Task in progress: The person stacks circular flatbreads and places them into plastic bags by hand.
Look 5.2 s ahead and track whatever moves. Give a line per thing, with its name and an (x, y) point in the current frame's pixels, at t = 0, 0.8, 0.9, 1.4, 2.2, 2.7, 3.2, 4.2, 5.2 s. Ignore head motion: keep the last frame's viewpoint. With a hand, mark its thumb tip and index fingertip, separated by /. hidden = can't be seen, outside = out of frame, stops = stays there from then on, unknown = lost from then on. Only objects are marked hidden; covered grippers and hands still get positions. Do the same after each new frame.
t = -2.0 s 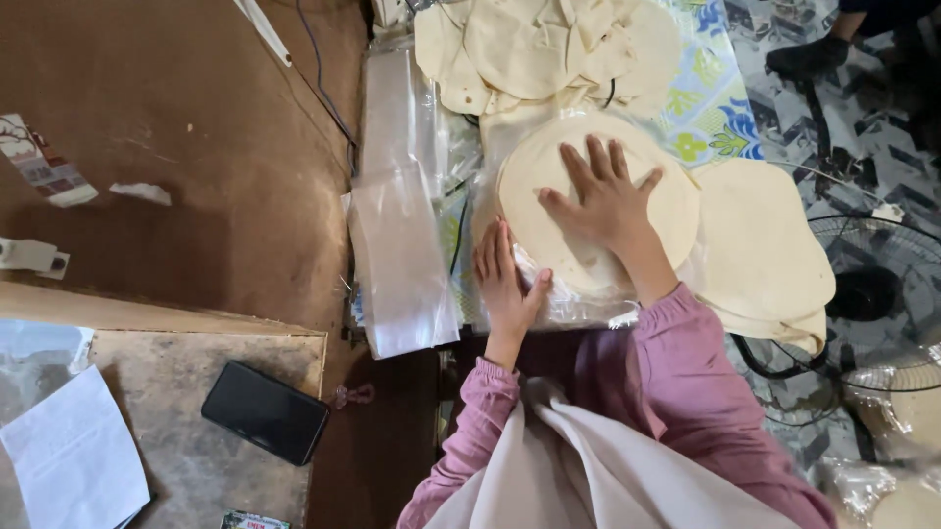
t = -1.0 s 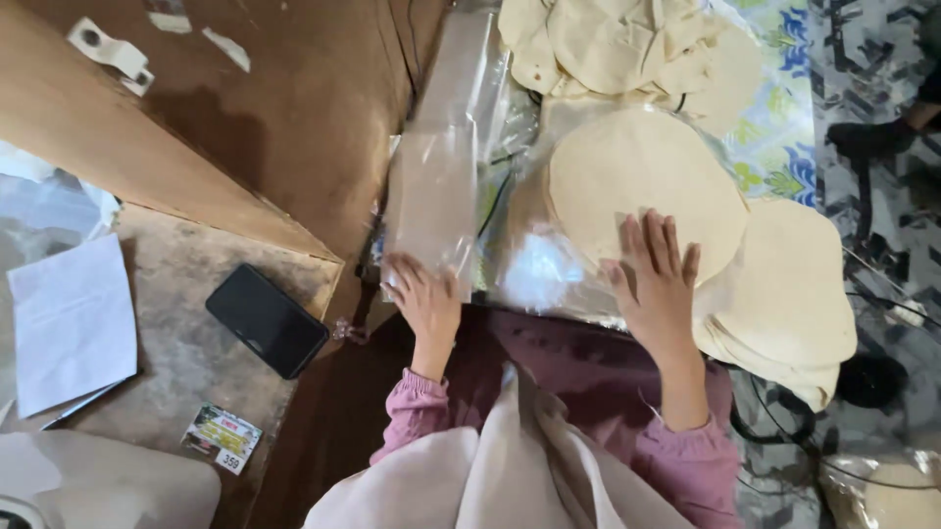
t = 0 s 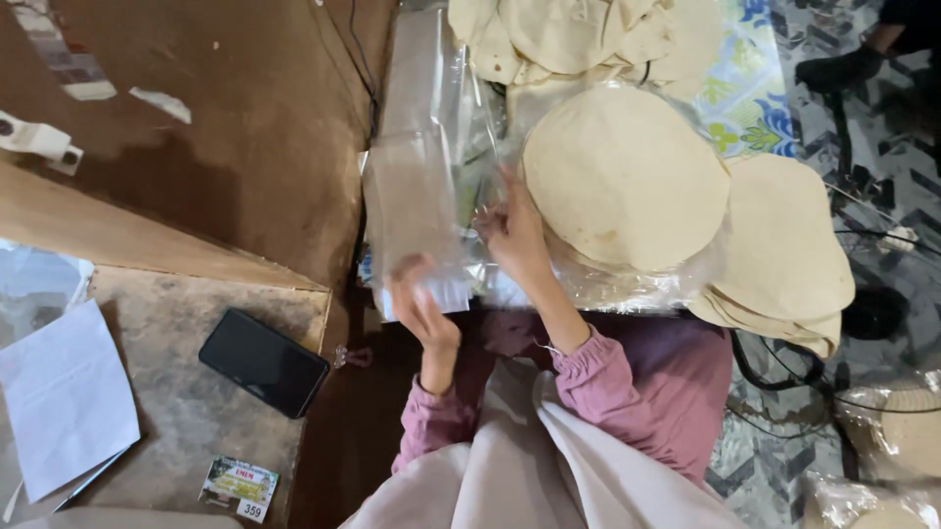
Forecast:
clear plastic sheet: (438, 220) (602, 250) (608, 207) (586, 214) (592, 196) (590, 194) (597, 195) (595, 193) (603, 190)
left hand: (449, 282)/(447, 256) (611, 250)/(604, 228) (568, 207)/(557, 183) (536, 131)/(494, 102) (505, 178)/(479, 135) (494, 161)/(470, 138) (496, 160)/(476, 148) (508, 192)/(484, 150) (598, 254)/(569, 153)
right hand: (490, 225)/(504, 168) (601, 282)/(622, 233) (681, 247)/(678, 224) (707, 198)/(723, 161) (700, 214)/(699, 188) (704, 211)/(701, 183) (707, 216)/(705, 193) (698, 236)/(699, 201) (701, 247)/(704, 210)

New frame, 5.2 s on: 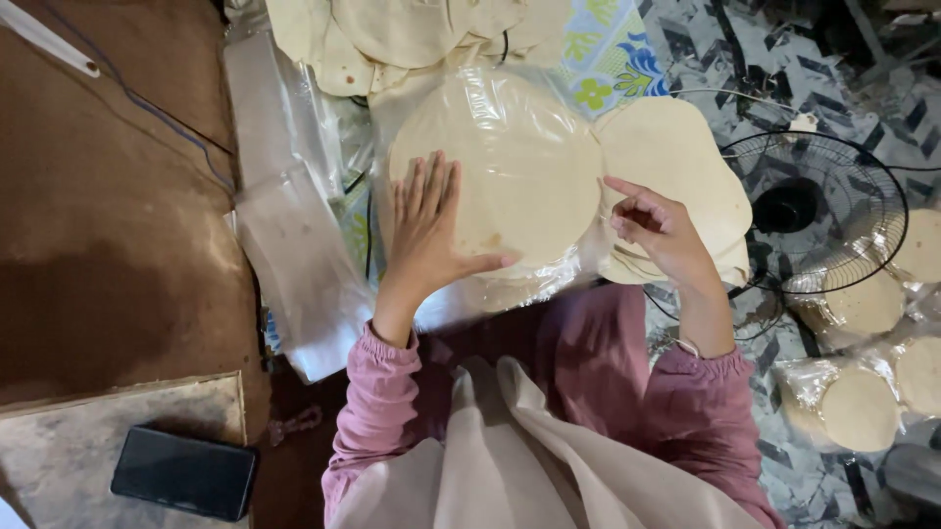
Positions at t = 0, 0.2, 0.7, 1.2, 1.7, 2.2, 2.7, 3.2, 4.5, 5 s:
left hand: (509, 263)/(449, 160) (507, 264)/(449, 161) (506, 269)/(451, 164) (505, 273)/(450, 166) (503, 275)/(454, 163) (490, 218)/(456, 155) (488, 227)/(458, 162) stops
right hand: (613, 223)/(608, 182) (615, 226)/(606, 189) (617, 230)/(608, 193) (582, 171)/(598, 113) (493, 175)/(512, 115) (559, 146)/(581, 76) (741, 171)/(856, 56) (674, 169)/(729, 71) (656, 180)/(681, 137) (671, 153)/(699, 138)

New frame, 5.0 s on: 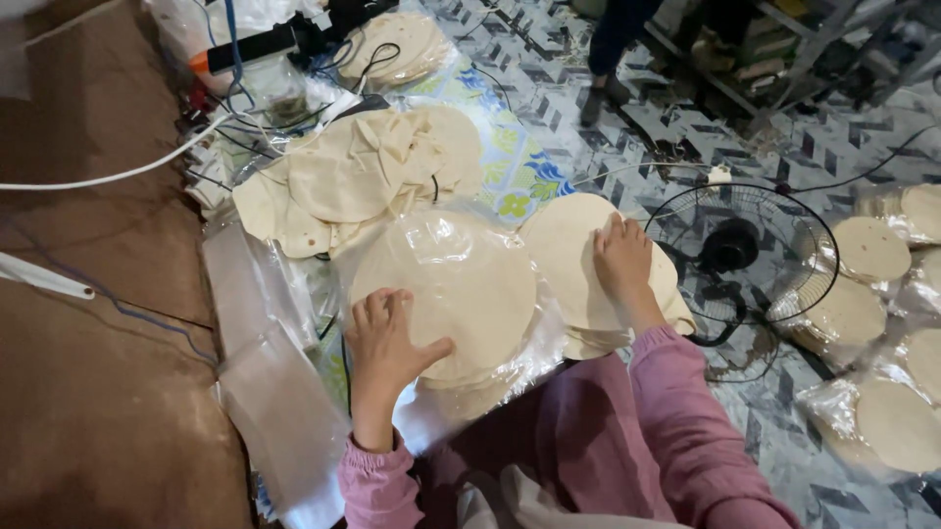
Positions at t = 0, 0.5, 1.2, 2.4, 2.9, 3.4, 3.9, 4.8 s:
right hand: (597, 231)/(615, 212) (617, 210)/(622, 224) (619, 213)/(634, 207) (591, 193)/(590, 183) (577, 207)/(576, 189) (543, 208)/(537, 196) (560, 215)/(557, 209) (598, 228)/(593, 216)

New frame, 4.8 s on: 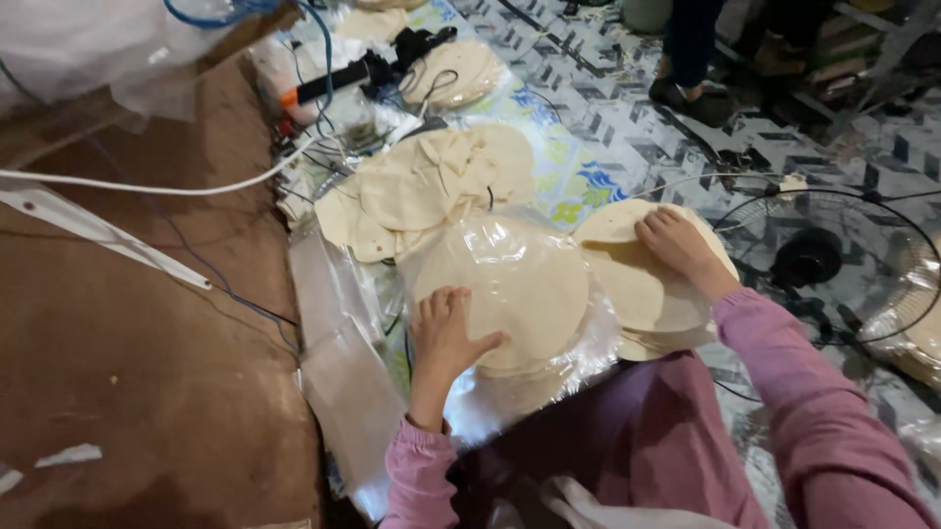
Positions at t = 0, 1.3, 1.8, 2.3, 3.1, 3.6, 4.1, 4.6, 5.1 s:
round pale flatbread: (653, 264) (670, 274) (594, 275) (497, 276) (494, 282) (484, 291) stops
left hand: (503, 339)/(465, 293) (508, 336)/(477, 276) (510, 323)/(492, 286) (379, 283)/(443, 260) (460, 305)/(419, 281) (449, 322)/(404, 295) (452, 326)/(408, 302) (456, 326)/(412, 303) (460, 328)/(415, 309)
right hand: (647, 236)/(641, 224) (706, 346)/(675, 308) unknown

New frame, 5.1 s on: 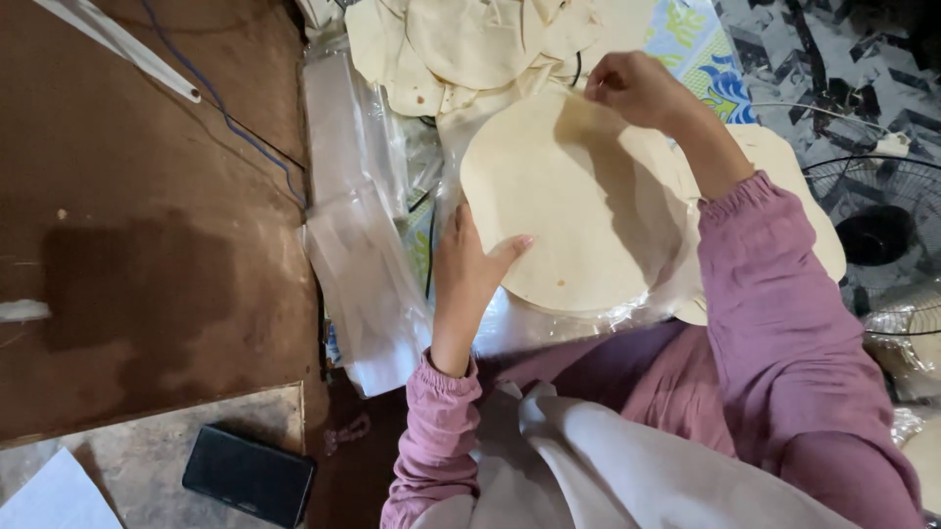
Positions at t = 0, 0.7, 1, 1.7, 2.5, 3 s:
left hand: (530, 240)/(479, 200) (531, 243)/(474, 194) (529, 243)/(473, 195) (528, 241)/(473, 194) (500, 236)/(454, 200) (384, 297)/(358, 279)
right hand: (594, 98)/(592, 95) (579, 106)/(598, 105) (596, 103)/(606, 113) (582, 113)/(577, 112) (527, 142)/(544, 96) (512, 247)/(516, 191)

